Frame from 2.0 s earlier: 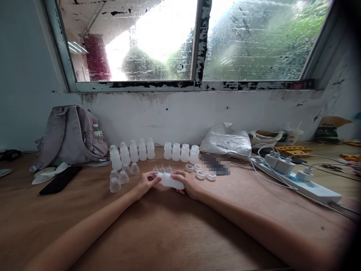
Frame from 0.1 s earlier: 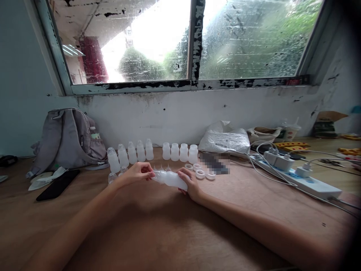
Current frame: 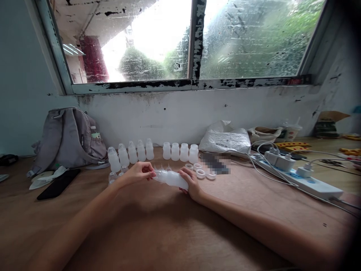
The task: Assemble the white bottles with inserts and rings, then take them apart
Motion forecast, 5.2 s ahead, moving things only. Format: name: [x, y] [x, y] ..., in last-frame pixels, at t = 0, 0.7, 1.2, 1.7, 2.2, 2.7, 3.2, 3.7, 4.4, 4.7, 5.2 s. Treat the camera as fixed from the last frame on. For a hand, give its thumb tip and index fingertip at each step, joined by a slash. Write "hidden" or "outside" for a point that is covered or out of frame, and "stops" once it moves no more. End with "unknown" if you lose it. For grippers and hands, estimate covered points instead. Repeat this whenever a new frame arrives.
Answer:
white baby bottle with ring and teat: [174, 179] [163, 182] [164, 184] [161, 155] [158, 149] stops
clear dome bottle cap: [159, 175] [158, 167] [163, 170] [161, 142] [158, 141] stops
clear silicone teat: hidden hidden hidden [170, 175] [170, 175] [170, 175] [170, 175] [167, 179] [163, 186] [157, 180] [164, 185]
white screw ring: [189, 166] [189, 166] [189, 166] [189, 166] hidden hidden hidden hidden [175, 172] [160, 184] [166, 185]
left hand: [157, 174]/[154, 176] [157, 162]/[160, 158] [165, 182]/[163, 171] [155, 190]/[156, 181] [155, 189]/[156, 182] [154, 188]/[155, 182] [155, 186]/[156, 182] [175, 175]/[171, 173] [165, 191]/[164, 183] [154, 183]/[157, 174] [162, 183]/[165, 181]
right hand: [179, 171]/[180, 178] [166, 190]/[164, 174] [167, 186]/[165, 168] [160, 145]/[160, 141] [157, 142]/[157, 138] [157, 142]/[158, 137] [179, 165]/[177, 166] [186, 172]/[186, 166] [176, 176]/[176, 169] [165, 188]/[163, 173] [166, 192]/[162, 182]

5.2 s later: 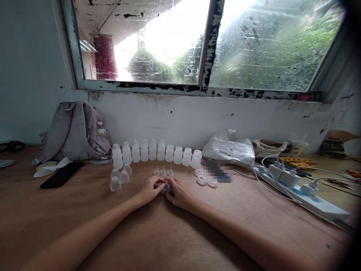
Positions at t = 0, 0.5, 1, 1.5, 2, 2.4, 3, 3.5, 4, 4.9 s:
white plastic bottle: [169, 154] [169, 154] [169, 154] [169, 154] [169, 154] [169, 154] [169, 154] [170, 157] [176, 180] [174, 183]
clear silicone teat: [165, 187] [164, 188] [167, 182] [168, 188] [168, 188] [168, 186] [157, 174] [158, 176] stops
white screw ring: [168, 187] [166, 188] [169, 183] [170, 190] [170, 190] [172, 187] [161, 174] [159, 176] [163, 178] [164, 179]
left hand: [164, 185]/[166, 183] [164, 181]/[165, 183] [164, 180]/[165, 177] [169, 191]/[168, 185] [169, 190]/[169, 185] [169, 183]/[169, 180] [157, 172]/[159, 177] [155, 171]/[157, 182] [160, 174]/[160, 181] [161, 179]/[161, 172]
right hand: [167, 194]/[164, 183] [165, 193]/[166, 187] [170, 182]/[171, 185] [171, 187]/[175, 189] [171, 186]/[174, 189] [171, 185]/[171, 184] [169, 154]/[169, 147] [174, 152]/[175, 150] [172, 187]/[175, 172] [172, 190]/[172, 177]

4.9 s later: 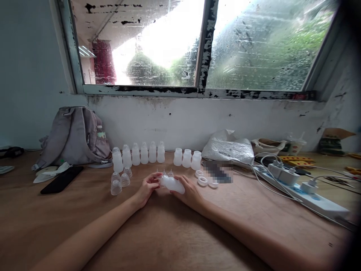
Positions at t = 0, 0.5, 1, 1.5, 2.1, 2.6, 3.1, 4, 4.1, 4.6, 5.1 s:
white plastic bottle: [174, 184] [174, 185] [175, 185] [176, 187] [177, 189] [179, 188] [179, 188] [178, 191] [178, 191] [178, 191] [180, 194]
white screw ring: [164, 181] [163, 181] [164, 181] [164, 182] [164, 183] [166, 179] [165, 180] [165, 185] [165, 185] [165, 185] [166, 188]
clear dome bottle cap: [127, 172] [127, 172] [127, 172] [127, 172] [127, 172] [128, 173] [144, 174] [157, 181] [157, 181] [158, 182] [160, 186]
left hand: [161, 181]/[161, 174] [161, 182]/[159, 171] [160, 179]/[159, 174] [162, 179]/[163, 178] [166, 184]/[166, 179] [133, 171]/[127, 169] [140, 172]/[140, 171] [153, 177]/[151, 179] [153, 178]/[151, 180] [153, 180]/[151, 181] [156, 183]/[153, 182]
right hand: [173, 191]/[172, 179] [174, 191]/[172, 178] [173, 187]/[173, 176] [174, 187]/[172, 181] [175, 185]/[172, 183] [178, 178]/[174, 183] [177, 180]/[174, 184] [175, 184]/[171, 186] [175, 185]/[172, 186] [175, 185]/[172, 186] [175, 187]/[173, 188]

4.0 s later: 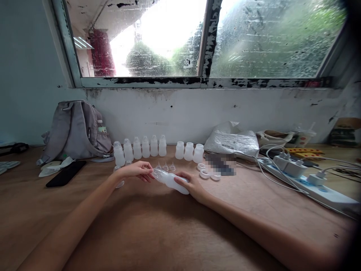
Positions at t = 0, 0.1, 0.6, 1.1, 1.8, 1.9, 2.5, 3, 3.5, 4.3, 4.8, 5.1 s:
white plastic bottle: [179, 184] [179, 184] [179, 184] [181, 187] [181, 184] [180, 183] [168, 183] [170, 184] [174, 186] [174, 189] [173, 185] [171, 148]
white screw ring: [166, 178] [166, 178] [166, 178] [167, 181] [169, 175] [169, 174] [167, 173] [170, 173] [175, 176] [175, 180] [174, 175] [174, 141]
clear dome bottle cap: [159, 175] [159, 175] [159, 176] [161, 179] [164, 172] [164, 171] [168, 169] [171, 167] [175, 170] [175, 174] [174, 168] [175, 136]
left hand: [154, 170]/[153, 172] [154, 171]/[152, 173] [154, 173]/[152, 174] [157, 176]/[154, 176] [161, 171]/[157, 172] [162, 167]/[159, 170] [171, 177]/[168, 161] [174, 178]/[170, 164] [177, 184]/[176, 177] [180, 201]/[178, 183] unknown
right hand: [176, 177]/[173, 179] [176, 178]/[173, 179] [176, 178]/[173, 179] [176, 180]/[175, 181] [181, 177]/[177, 178] [180, 177]/[175, 175] [167, 192]/[166, 177] [178, 180]/[176, 160] [163, 153]/[156, 154] [161, 161]/[167, 168] [175, 168]/[173, 163] [174, 137]/[173, 132]

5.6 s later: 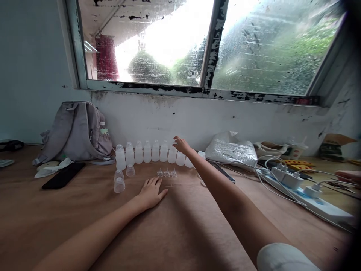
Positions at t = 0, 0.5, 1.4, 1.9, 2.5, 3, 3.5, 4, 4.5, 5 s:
clear silicone teat: [160, 173] [160, 173] [160, 173] [161, 175] [169, 185] [177, 197] [176, 197] [177, 194] [178, 190] [181, 194]
white screw ring: [207, 182] [207, 182] [205, 181] [190, 186] [183, 187] [179, 186] [177, 194] [179, 196] [179, 193] [184, 194]
left hand: [168, 190]/[163, 180] [168, 190]/[163, 180] [167, 185]/[164, 173] [166, 185]/[164, 174] [169, 189]/[171, 176] [173, 204]/[178, 201] [171, 198]/[172, 198] [177, 190]/[179, 192] [176, 185]/[177, 184] [183, 197]/[183, 193]
right hand: [174, 145]/[173, 141] [175, 147]/[174, 140] [203, 183]/[203, 179] [193, 188]/[187, 185] [187, 191]/[183, 186] [184, 192]/[183, 182] [180, 201]/[178, 188] [181, 203]/[178, 191] [181, 194]/[182, 192] [184, 197]/[181, 190]

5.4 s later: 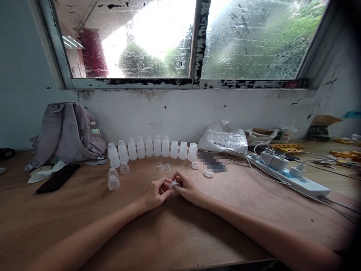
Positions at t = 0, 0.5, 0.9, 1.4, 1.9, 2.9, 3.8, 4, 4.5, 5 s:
clear silicone teat: [172, 185] [173, 187] [172, 186] [172, 187] [168, 183] [157, 173] [151, 169] stops
white screw ring: [174, 185] [175, 188] [176, 187] [175, 189] [172, 184] [162, 174] [156, 170] stops
white plastic bottle: [174, 149] [174, 149] [174, 149] [174, 149] [174, 149] [174, 155] [168, 172] stops
left hand: [173, 192]/[174, 185] [175, 194]/[175, 188] [172, 184]/[172, 179] [173, 188]/[173, 184] [170, 181]/[169, 181] [158, 170]/[159, 177] [151, 167]/[151, 169] [150, 166]/[150, 168] [149, 164]/[149, 169] [150, 168]/[151, 164]
right hand: [173, 186]/[174, 182] [176, 187]/[174, 182] [171, 184]/[173, 181] [170, 187]/[171, 184] [172, 184]/[171, 180] [177, 149]/[177, 148] [172, 179]/[166, 165] [171, 178]/[169, 165] stops

